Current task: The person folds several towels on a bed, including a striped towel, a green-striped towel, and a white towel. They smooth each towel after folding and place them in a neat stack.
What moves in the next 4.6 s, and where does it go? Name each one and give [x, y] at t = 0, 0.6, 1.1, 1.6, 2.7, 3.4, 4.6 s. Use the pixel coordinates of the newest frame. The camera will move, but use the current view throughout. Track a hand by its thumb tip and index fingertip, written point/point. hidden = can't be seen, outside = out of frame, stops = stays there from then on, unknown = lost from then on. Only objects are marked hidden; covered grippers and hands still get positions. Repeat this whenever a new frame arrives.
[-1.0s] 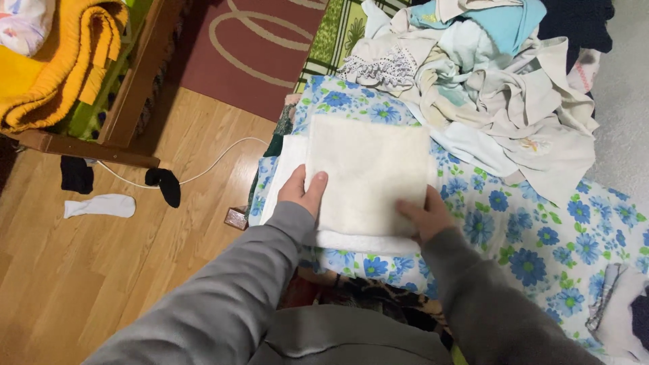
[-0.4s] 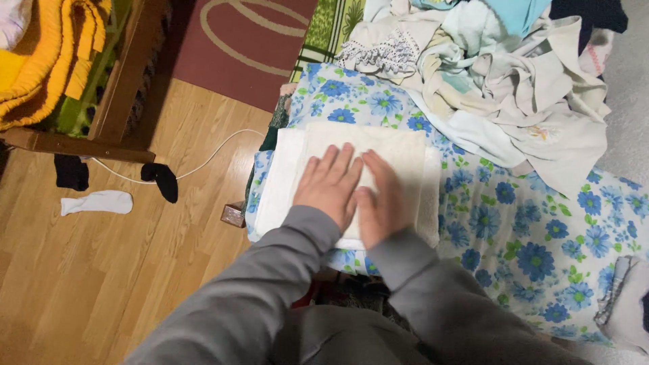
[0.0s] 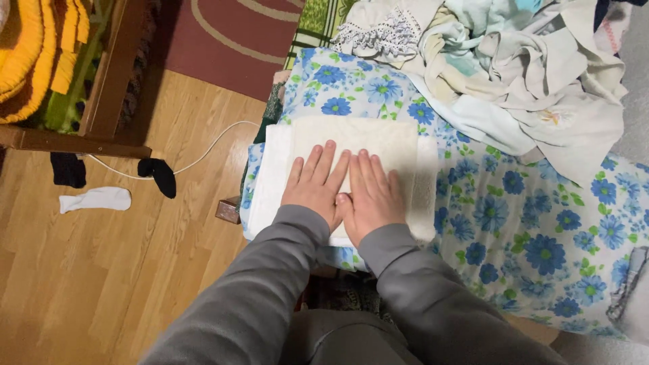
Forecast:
pale bluish-white towel: [475, 120] [475, 120] [475, 120] [475, 120] outside outside outside
left hand: [349, 196]/[345, 156] [345, 200]/[326, 160] [411, 211]/[419, 181] [479, 175]/[478, 150] [647, 117]/[632, 111] outside outside
right hand: [340, 197]/[351, 157] [395, 238]/[396, 201] [509, 238]/[501, 226] [515, 165]/[516, 142] outside outside outside

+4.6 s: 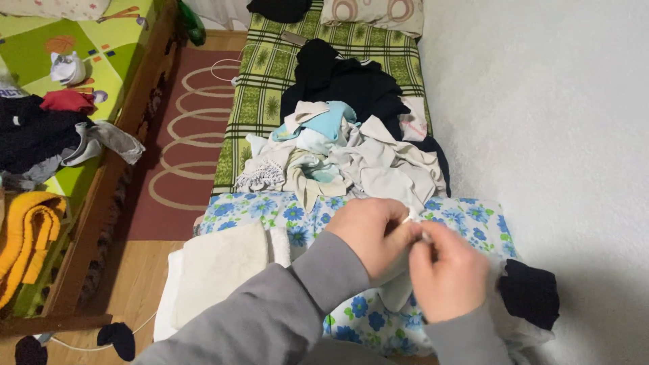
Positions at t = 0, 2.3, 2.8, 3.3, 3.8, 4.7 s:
pale bluish-white towel: [400, 274] [467, 212] [393, 236] [424, 265] [419, 269] [425, 251]
left hand: [417, 225]/[388, 240] [177, 105]/[186, 84] [281, 115]/[299, 126] [409, 220]/[430, 184] [411, 231]/[432, 184] [322, 213]/[329, 208]

